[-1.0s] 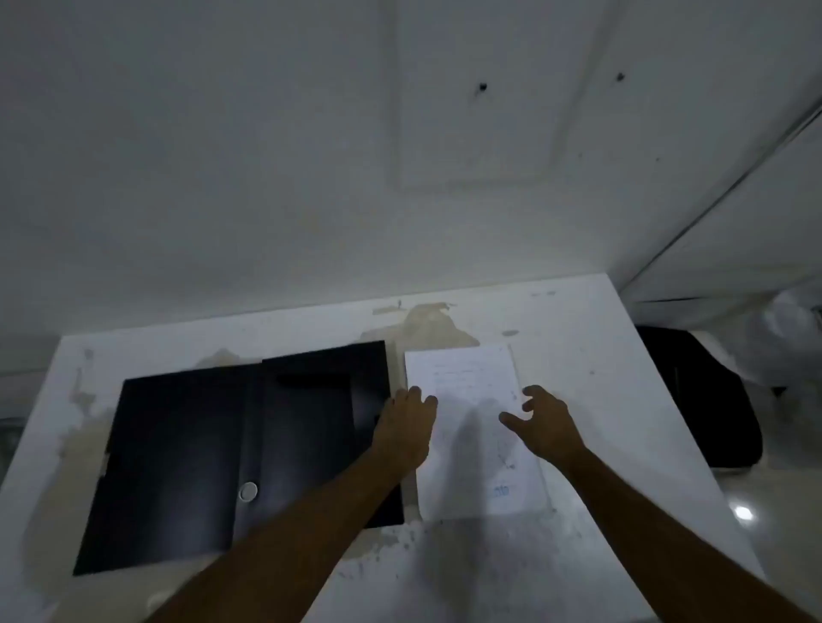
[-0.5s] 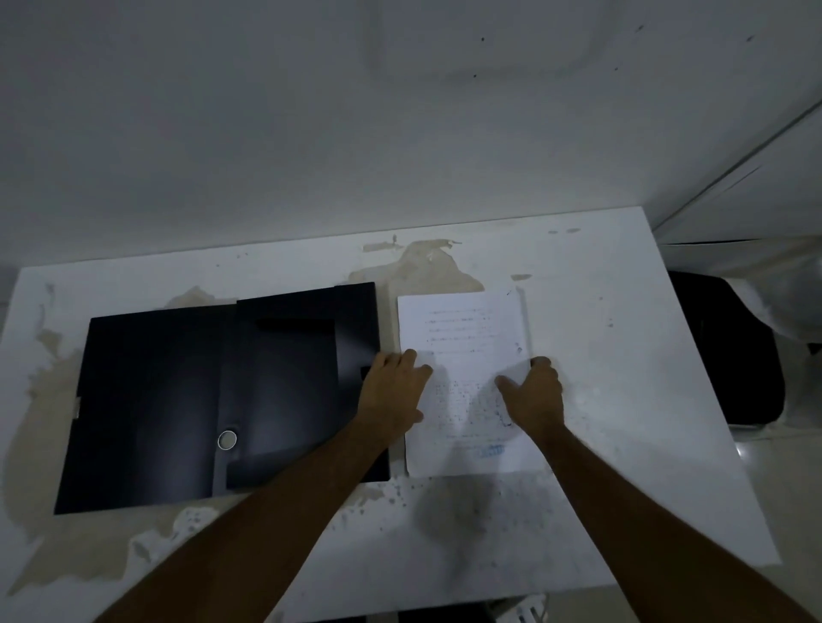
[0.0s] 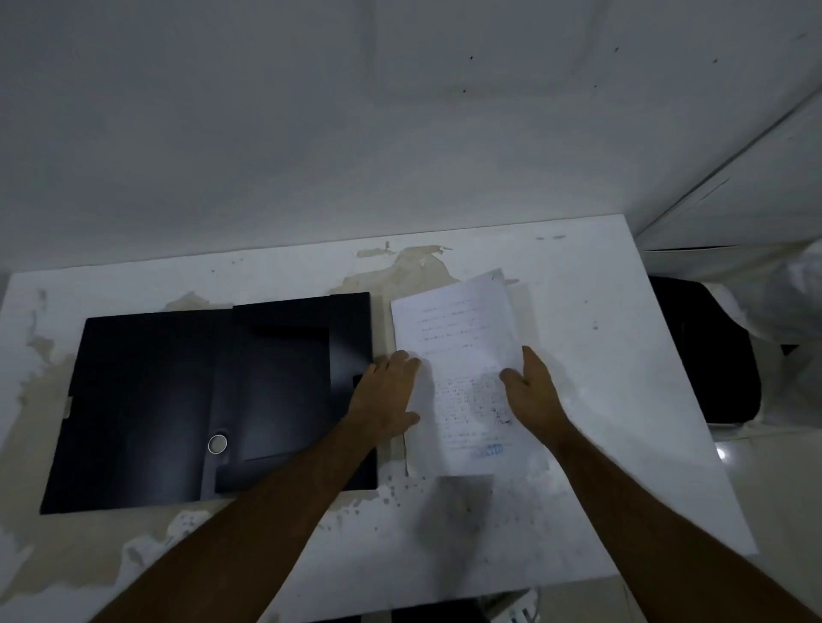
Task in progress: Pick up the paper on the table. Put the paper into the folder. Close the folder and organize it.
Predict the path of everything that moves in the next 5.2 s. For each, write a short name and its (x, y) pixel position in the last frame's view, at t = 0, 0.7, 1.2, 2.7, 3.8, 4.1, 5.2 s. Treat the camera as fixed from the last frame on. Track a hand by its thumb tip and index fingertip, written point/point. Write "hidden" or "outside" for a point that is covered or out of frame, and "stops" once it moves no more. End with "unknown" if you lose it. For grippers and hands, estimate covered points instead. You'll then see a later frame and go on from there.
white handwritten paper: (462, 379) (242, 370) (133, 406) (288, 391) (294, 391) (294, 391) hidden
black document folder: (221, 401) (221, 401) (221, 401) (221, 401) (221, 401) (215, 403) (300, 397)
left hand: (422, 415)/(418, 360) (194, 379)/(200, 363) (95, 393)/(105, 381) (231, 415)/(236, 411) (132, 420)/(63, 432) (99, 406)/(64, 430) (379, 402)/(346, 383)
right hand: (507, 370)/(500, 355) (331, 350)/(349, 353) (311, 408)/(352, 363) (327, 401)/(371, 368) (352, 395)/(376, 368) (353, 395)/(376, 367) (386, 409)/(381, 386)

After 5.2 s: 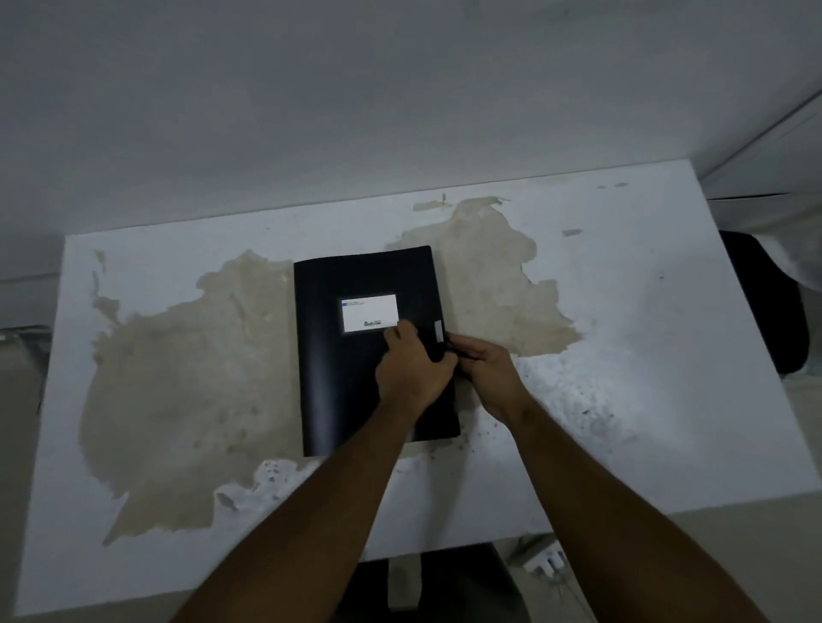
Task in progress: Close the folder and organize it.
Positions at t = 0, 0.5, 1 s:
left hand: (455, 352)/(418, 335) (431, 351)/(419, 333) (374, 373)/(340, 326)
right hand: (456, 361)/(449, 338) (444, 342)/(445, 326) (416, 350)/(436, 310)

